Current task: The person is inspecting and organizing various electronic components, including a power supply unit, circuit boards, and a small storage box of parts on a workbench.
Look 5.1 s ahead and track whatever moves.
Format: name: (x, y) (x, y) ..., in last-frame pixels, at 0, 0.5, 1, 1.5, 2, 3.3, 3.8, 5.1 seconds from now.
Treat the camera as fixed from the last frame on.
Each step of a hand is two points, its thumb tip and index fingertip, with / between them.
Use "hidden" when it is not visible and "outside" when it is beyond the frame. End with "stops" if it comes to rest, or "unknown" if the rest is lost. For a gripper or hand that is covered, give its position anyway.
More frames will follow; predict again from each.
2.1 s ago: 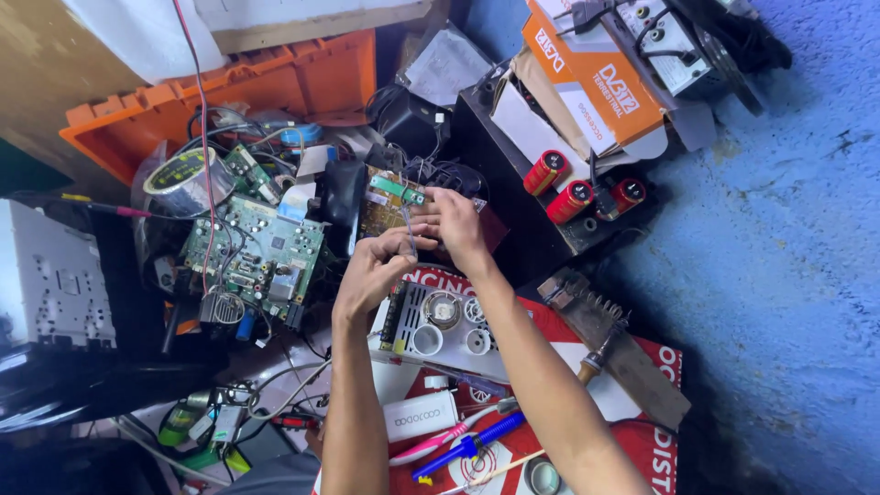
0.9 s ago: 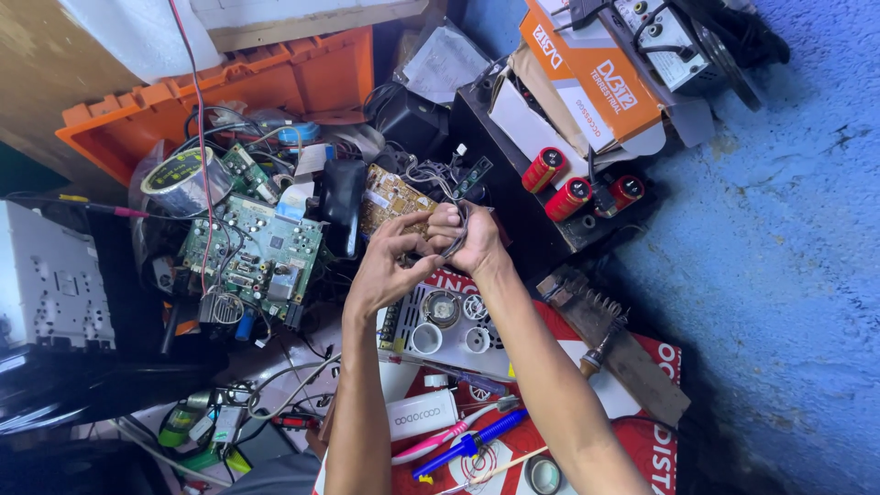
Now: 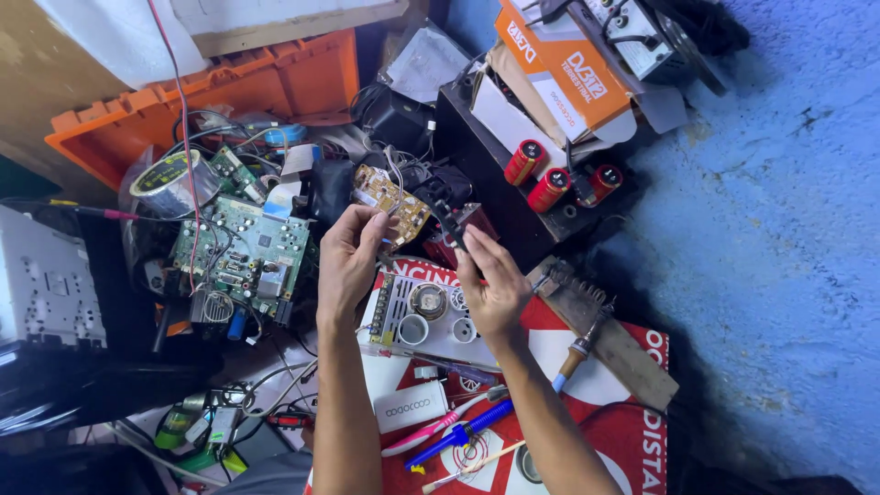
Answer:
narrow green button board: (450, 227) (455, 263) (471, 275) (481, 279) (448, 244) (499, 298) (491, 309) (511, 317)
small tan circuit board with wire: hidden hidden hidden hidden hidden (525, 277) (528, 279) (535, 293)
left hand: (382, 214)/(390, 221) (403, 222)/(407, 240) (428, 251)/(418, 265) (431, 258)/(420, 266) (417, 242)/(423, 227) (491, 284)/(499, 246) (488, 286)/(500, 251) (501, 290)/(518, 257)
right hand: (458, 250)/(462, 236) (474, 289)/(484, 292) (494, 303)/(540, 282) (512, 306)/(525, 294) (471, 282)/(476, 277) (552, 299)/(544, 258) (559, 296)/(547, 257) (552, 324)/(546, 283)

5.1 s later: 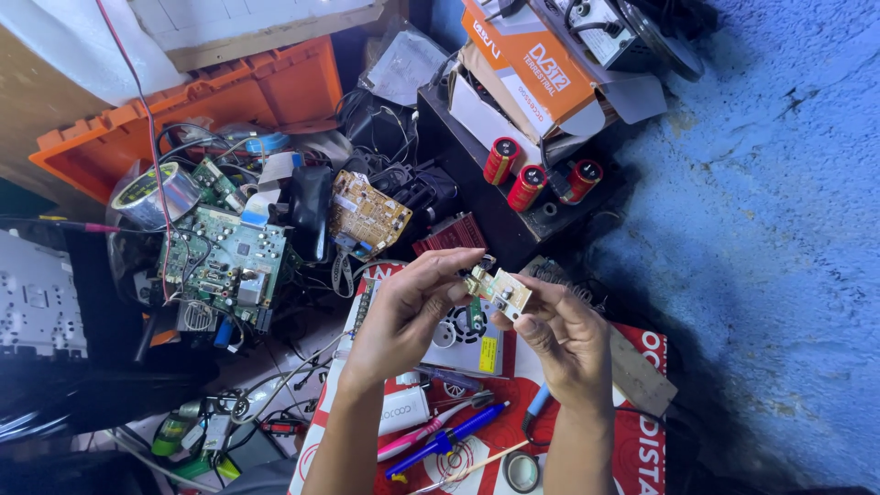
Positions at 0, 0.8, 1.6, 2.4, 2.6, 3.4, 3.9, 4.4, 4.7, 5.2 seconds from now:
narrow green button board: (476, 316) hidden (507, 403) hidden hidden hidden hidden (480, 353) (462, 376) (461, 364)
small tan circuit board with wire: (500, 292) (491, 298) (483, 323) (513, 318) (505, 317) (497, 307) (501, 310) (514, 318) (511, 315) (513, 324)
left hand: (462, 289)/(480, 255) (481, 307)/(483, 309) (463, 319)/(484, 321) (488, 321)/(487, 322) (482, 312)/(479, 304) (476, 310)/(474, 309) (478, 299)/(484, 307) (481, 317)/(489, 308) (489, 316)/(481, 307) (483, 316)/(480, 308)
right hand: (519, 323)/(515, 281) (493, 338)/(500, 298) (488, 344)/(498, 324) (538, 316)/(522, 320) (528, 312)/(515, 318) (513, 326)/(505, 323) (522, 318)/(515, 318) (538, 316)/(520, 310) (533, 311)/(514, 290) (536, 324)/(517, 298)

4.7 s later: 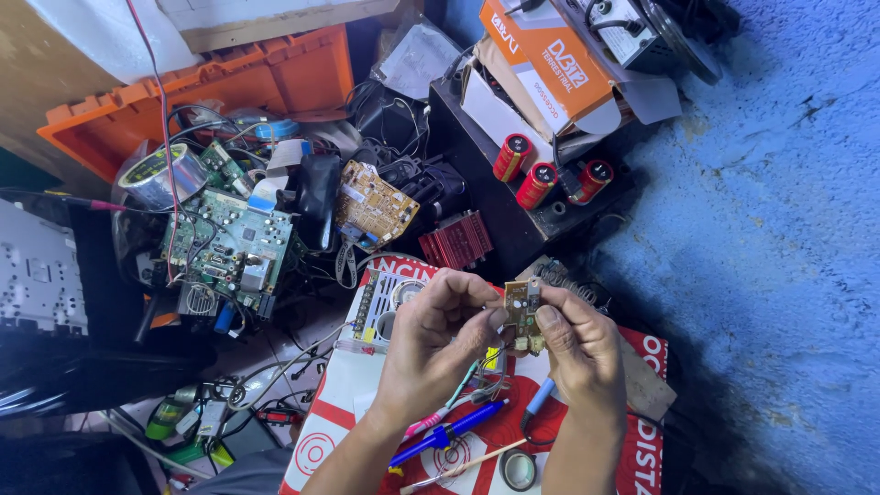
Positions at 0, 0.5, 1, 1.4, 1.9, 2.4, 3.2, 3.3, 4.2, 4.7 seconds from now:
narrow green button board: (469, 374) (469, 362) hidden hidden hidden (476, 476) (459, 464) (456, 462) (501, 432) (493, 442)
small tan circuit board with wire: (523, 315) (524, 324) (523, 326) (483, 364) (471, 440) (480, 447) (393, 378) (399, 378) (406, 374) (410, 376)
left hand: (501, 315)/(493, 305) (496, 314)/(492, 306) (492, 316)/(495, 311) (463, 352)/(466, 344) (457, 431)/(465, 429) (464, 446)/(468, 443) (371, 382)/(374, 380) (380, 381)/(383, 381) (387, 381)/(389, 381) (392, 381)/(394, 381)
right hand: (543, 312)/(524, 290) (548, 325)/(528, 299) (546, 328)/(530, 302) (499, 385)/(480, 342) (473, 471)/(485, 424) (489, 466)/(480, 432) (492, 430)/(485, 434) (473, 459)/(471, 429) (502, 408)/(487, 400) (500, 417)/(484, 402)

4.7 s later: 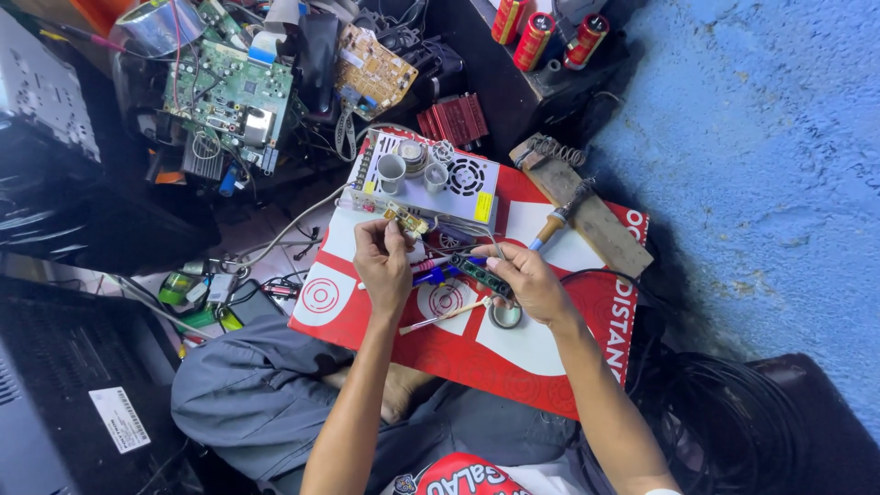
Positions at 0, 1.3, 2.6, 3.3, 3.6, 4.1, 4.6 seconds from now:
small tan circuit board with wire: (407, 220) (477, 212) (486, 229) stops
left hand: (391, 223)/(392, 226) (464, 209)/(464, 203) (477, 219)/(477, 216) (474, 224)/(472, 218) (474, 222)/(470, 217) stops
right hand: (490, 261)/(475, 251) (493, 232)/(499, 198) (491, 232)/(490, 225) (490, 237)/(492, 226) (488, 237)/(489, 225) stops

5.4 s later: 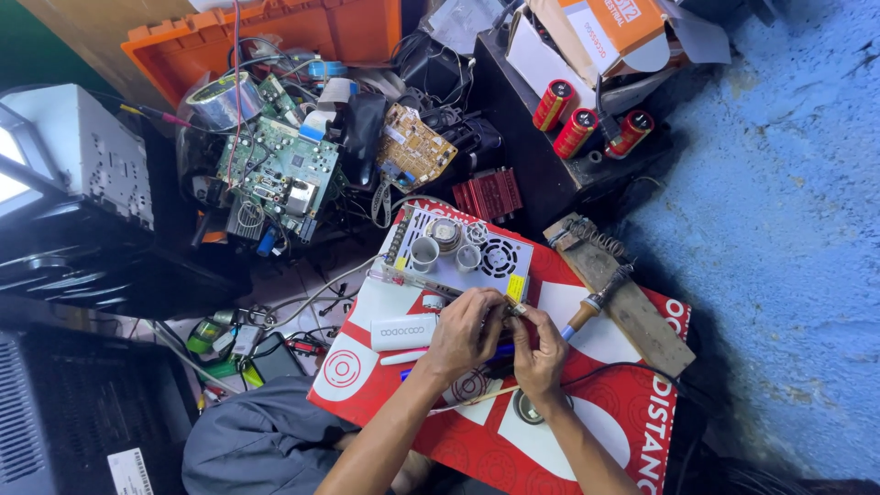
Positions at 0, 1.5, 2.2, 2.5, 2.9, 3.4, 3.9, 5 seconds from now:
small tan circuit board with wire: (514, 307) (449, 298) (436, 299) stops
large brown circuit board: (414, 147) (414, 147) (414, 147) (402, 137) (394, 100) (394, 100) (394, 100) (408, 120)
black pouch: (363, 133) (363, 133) (363, 133) (363, 133) (363, 133) (369, 124) (403, 107) (425, 83)
left hand: (502, 306)/(505, 303) (437, 303)/(440, 303) (378, 192)/(365, 183) (373, 182)/(355, 165) (373, 175)/(360, 159) (376, 170)/(372, 152) (389, 178)/(385, 179) (379, 181)/(384, 160)
right hand: (514, 318)/(513, 309) (462, 307)/(458, 296) (419, 177)/(418, 170) (413, 166)/(421, 145) (386, 158)/(391, 139) (374, 147)/(366, 137) (417, 121)/(413, 104) (425, 188)/(424, 146)

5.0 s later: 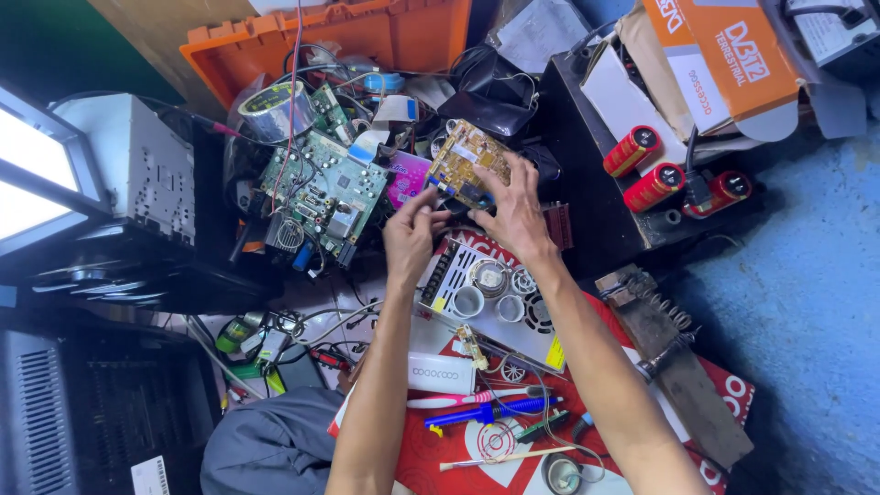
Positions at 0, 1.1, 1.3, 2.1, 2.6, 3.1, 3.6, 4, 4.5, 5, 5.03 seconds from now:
large brown circuit board: (470, 164) (502, 179) stops
pink Selection plastic box: (406, 177) (406, 178) (408, 176) (450, 167) (546, 279) (562, 300) (562, 370) (556, 385) (585, 338) (588, 305) (588, 301)
white plastic cup-shaped socket: (467, 302) (467, 302) (467, 302) (467, 302) (467, 302) (467, 302) (467, 302) (467, 302) (492, 401) (527, 399) (527, 399)
left hand: (425, 206)/(433, 184) (413, 212)/(411, 218) (411, 207)/(411, 216) (412, 205)/(414, 201) (420, 209)/(427, 213) (536, 346)/(547, 252) (547, 415)/(537, 318) (503, 354)/(468, 282) (529, 427)/(512, 365) (515, 314)/(530, 261) (519, 314)/(531, 262)
right hand: (472, 215)/(476, 171) (415, 202)/(425, 151) (414, 188)/(429, 156) (466, 153)/(474, 132) (592, 259)/(588, 234) (601, 276)/(591, 252) (560, 418)/(602, 308) (567, 437)/(584, 332) (574, 389)/(629, 306) (570, 351)/(634, 287) (569, 348)/(634, 286)

